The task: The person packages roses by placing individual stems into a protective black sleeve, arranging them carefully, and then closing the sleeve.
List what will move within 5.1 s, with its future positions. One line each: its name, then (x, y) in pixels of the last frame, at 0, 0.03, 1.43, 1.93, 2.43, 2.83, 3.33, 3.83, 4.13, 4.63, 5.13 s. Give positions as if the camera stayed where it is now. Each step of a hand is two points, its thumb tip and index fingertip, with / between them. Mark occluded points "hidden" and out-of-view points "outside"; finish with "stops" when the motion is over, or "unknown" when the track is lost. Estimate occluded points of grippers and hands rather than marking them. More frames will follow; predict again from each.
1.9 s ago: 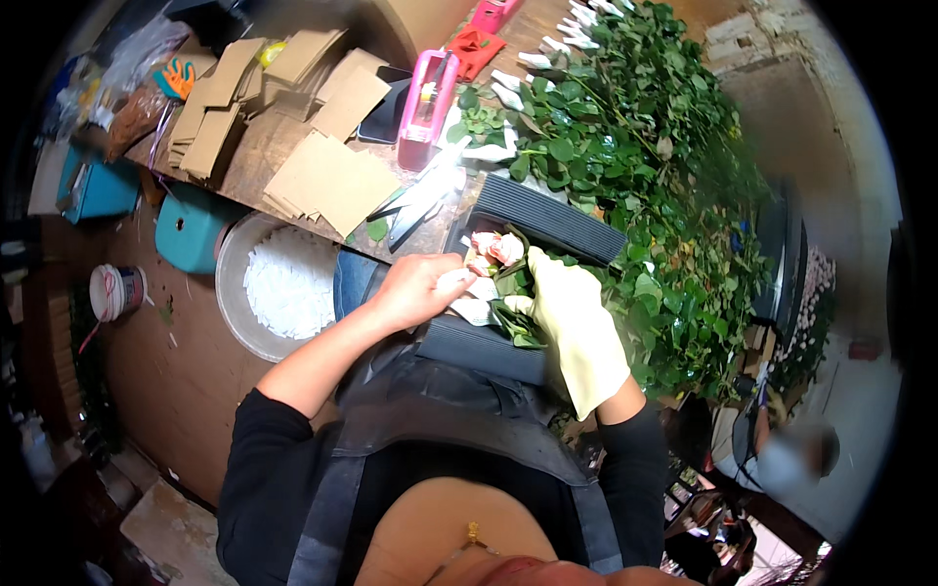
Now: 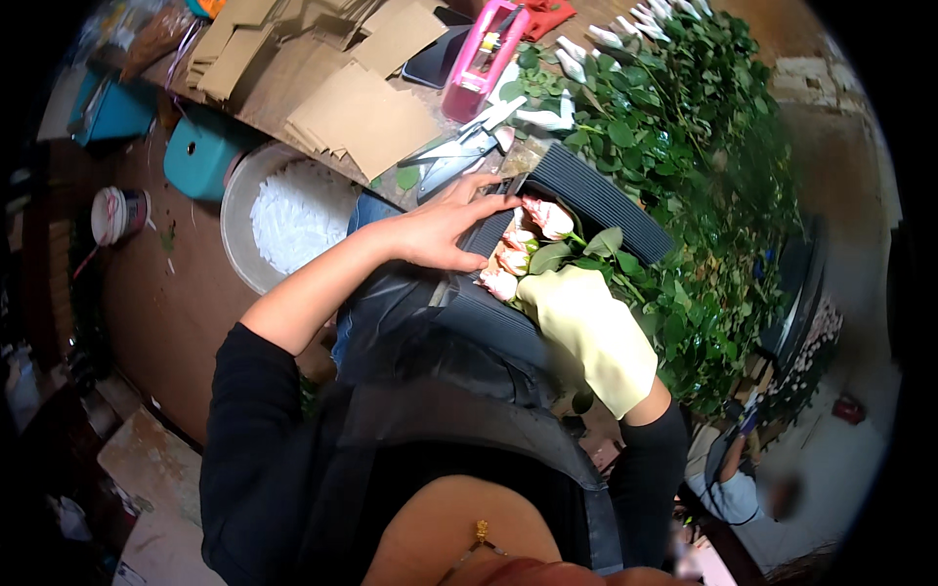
left hand: (478, 259)/(514, 199) (478, 257)/(513, 199) (484, 242)/(479, 213) (493, 300)/(508, 215) (507, 275)/(514, 220) (509, 256)/(510, 228) (512, 254)/(502, 201) (514, 255)/(511, 197) (514, 237)/(511, 212) (513, 240)/(510, 215) (533, 240)/(521, 206)
right hand: (535, 298)/(535, 297) (535, 297)/(535, 297) (535, 298)/(540, 300) (527, 278)/(540, 278) (538, 290)/(540, 278) (535, 272)/(543, 264) (550, 249)/(558, 244) (549, 250)/(550, 245) (555, 259)/(559, 244) (558, 248)/(557, 209) (560, 247)/(554, 208)

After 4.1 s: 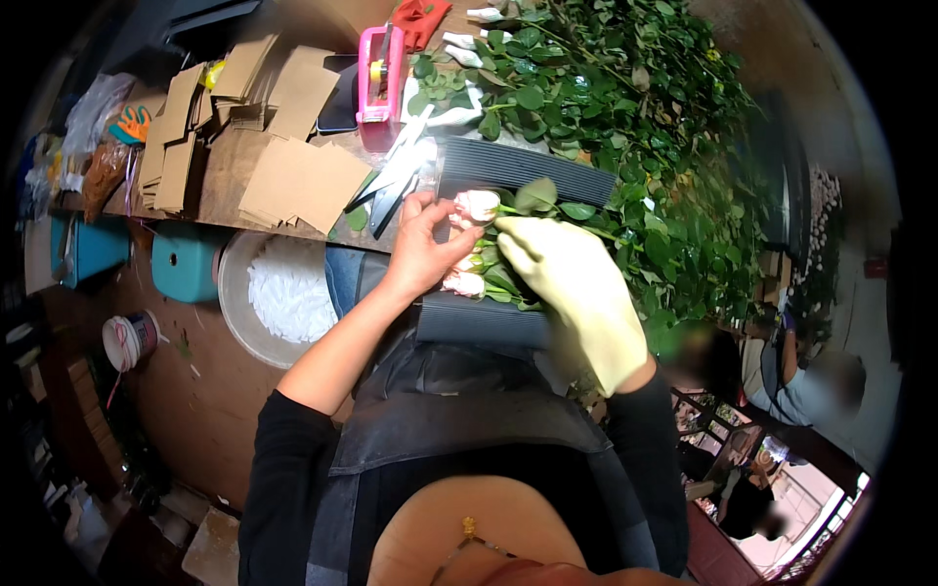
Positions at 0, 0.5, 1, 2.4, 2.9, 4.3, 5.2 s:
brown cardboard divider: (318, 185) (318, 185) (318, 185) (519, 243) (510, 247) hidden hidden
left hand: (472, 235)/(461, 213) (473, 239)/(462, 217) (489, 231)/(468, 205) (406, 212)/(407, 208) (482, 291)/(492, 210) (493, 268)/(517, 243) (396, 243)/(395, 209)
right hand: (509, 242)/(510, 226) (511, 230)/(494, 195) (510, 229)/(490, 195) (532, 230)/(533, 241) (528, 296)/(535, 318) (518, 208)/(513, 190) (523, 264)/(506, 225)

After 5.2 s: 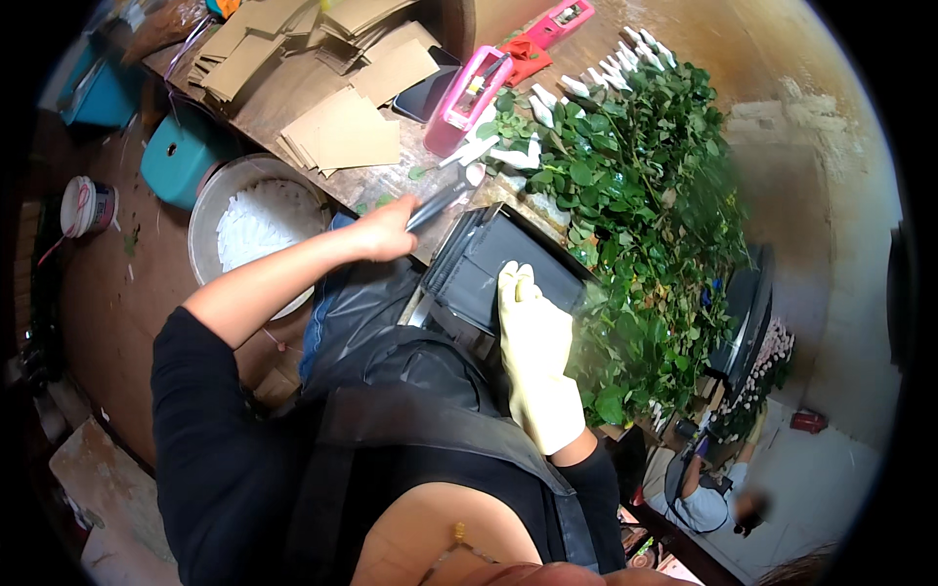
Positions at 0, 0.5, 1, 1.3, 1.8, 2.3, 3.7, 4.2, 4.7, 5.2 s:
black stapler: (437, 205) (439, 250) (390, 285) (396, 292) (445, 199) (447, 201) (570, 351) (570, 349) (445, 267) (450, 190)
left hand: (408, 239)/(418, 210) (401, 253)/(417, 230) (400, 267)/(403, 255) (419, 263)/(416, 254) (453, 175)/(453, 170) (437, 178)/(445, 173) (501, 324)/(542, 282) (496, 322)/(537, 289) (424, 310)/(418, 232) (426, 184)/(438, 159)
right hand: (518, 305)/(517, 266) (520, 304)/(520, 264) (526, 301)/(524, 265) (529, 299)/(527, 264) (526, 301)/(525, 264) (520, 301)/(512, 264) (540, 380)/(554, 352) (550, 365)/(558, 347) (546, 355)/(559, 331) (624, 346)/(623, 341)

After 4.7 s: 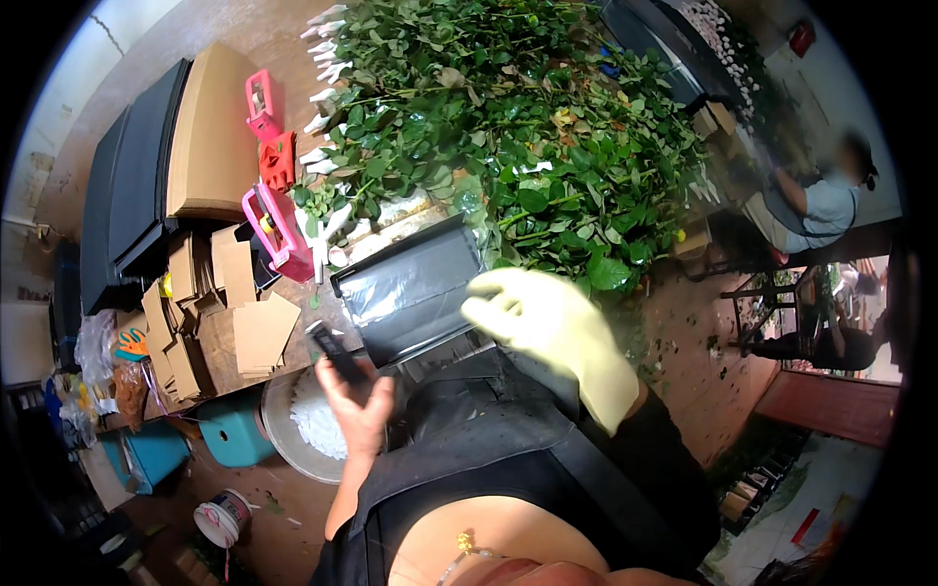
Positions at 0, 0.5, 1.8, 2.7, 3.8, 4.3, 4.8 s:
black stapler: (339, 359) (314, 303) (317, 319) stops
left hand: (385, 381)/(333, 344) (318, 306)/(304, 287) (329, 250)/(318, 240) (277, 241)/(272, 258) (301, 279)/(302, 286) (469, 199)/(467, 187) (446, 184)/(447, 152)
right hand: (478, 318)/(485, 281) (559, 215)/(558, 210) (519, 271)/(490, 317) (432, 315)/(422, 336) (323, 351)/(336, 355) (519, 269)/(502, 297) (516, 351)/(502, 364)

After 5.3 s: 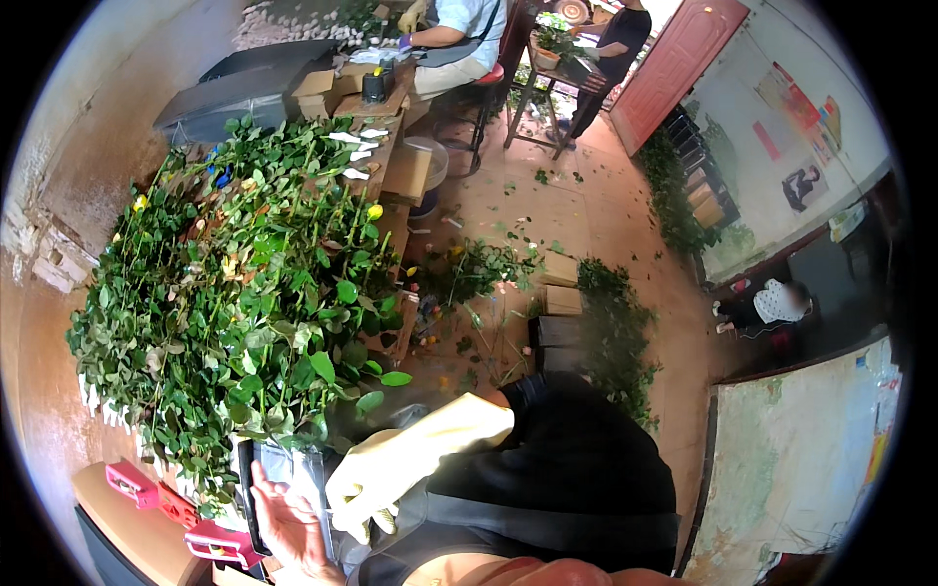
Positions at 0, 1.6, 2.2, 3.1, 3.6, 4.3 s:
black corrugated sleeve of pink roses: (289, 495) (289, 495) (289, 495) (291, 513) (280, 519) (280, 481)
left hand: (245, 493)/(253, 458) (259, 562)/(247, 560) (229, 535)/(246, 537) (296, 502)/(308, 514) (349, 554)/(361, 554) (255, 549)/(259, 505)
right hand: (342, 526)/(356, 529) (368, 443)/(379, 448) (321, 515)/(327, 517) (323, 481)/(327, 486) (352, 576)/(325, 578) outside/(353, 585)

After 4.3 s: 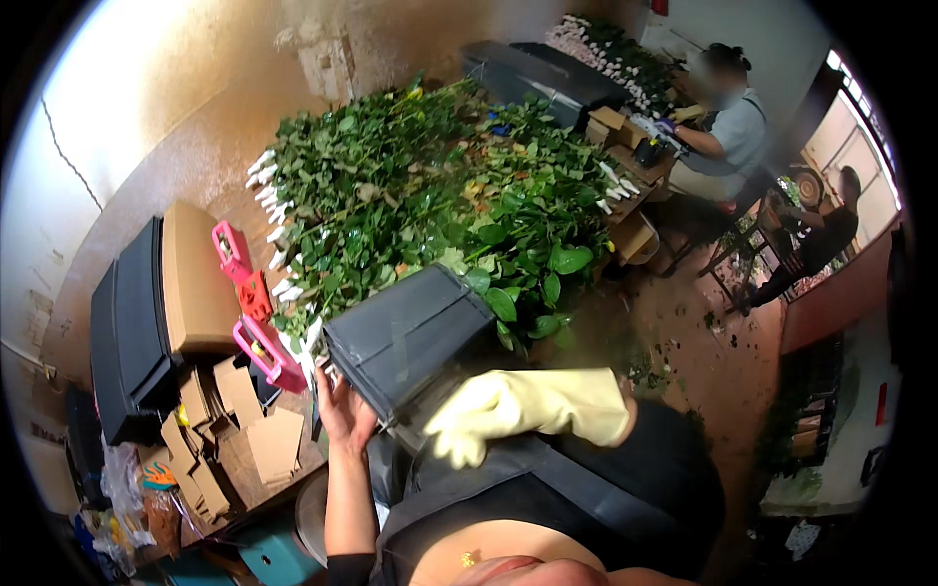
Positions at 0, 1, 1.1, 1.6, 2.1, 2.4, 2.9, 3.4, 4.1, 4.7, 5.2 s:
black corrugated sleeve of pink roses: (407, 340) (628, 384) (619, 391) (577, 405) (596, 402) (649, 444) (641, 437) (641, 437) hidden hidden hidden
bunch of leafy roses with white bud nets: (349, 164) (349, 164) (349, 164) (349, 164) (349, 164) (349, 164) (349, 164) (349, 164) (349, 164) (355, 175) (371, 259)
left hand: (314, 367)/(355, 345) (579, 413)/(595, 351) (574, 421)/(584, 362) (549, 421)/(557, 371) (475, 397)/(481, 380) (454, 405)/(462, 388) (501, 374)/(478, 338) (532, 386)/(522, 378) (340, 340)/(313, 321) (359, 353)/(348, 344) (351, 347)/(345, 345)
right hand: (459, 438)/(444, 433) (644, 377)/(623, 354) (623, 380)/(603, 360) (592, 398)/(584, 389) (636, 422)/(630, 422) (676, 462)/(667, 470) (533, 313)/(504, 307) (514, 295)/(485, 292) (405, 217)/(396, 185) (340, 167)/(335, 166) (357, 259)/(348, 254)

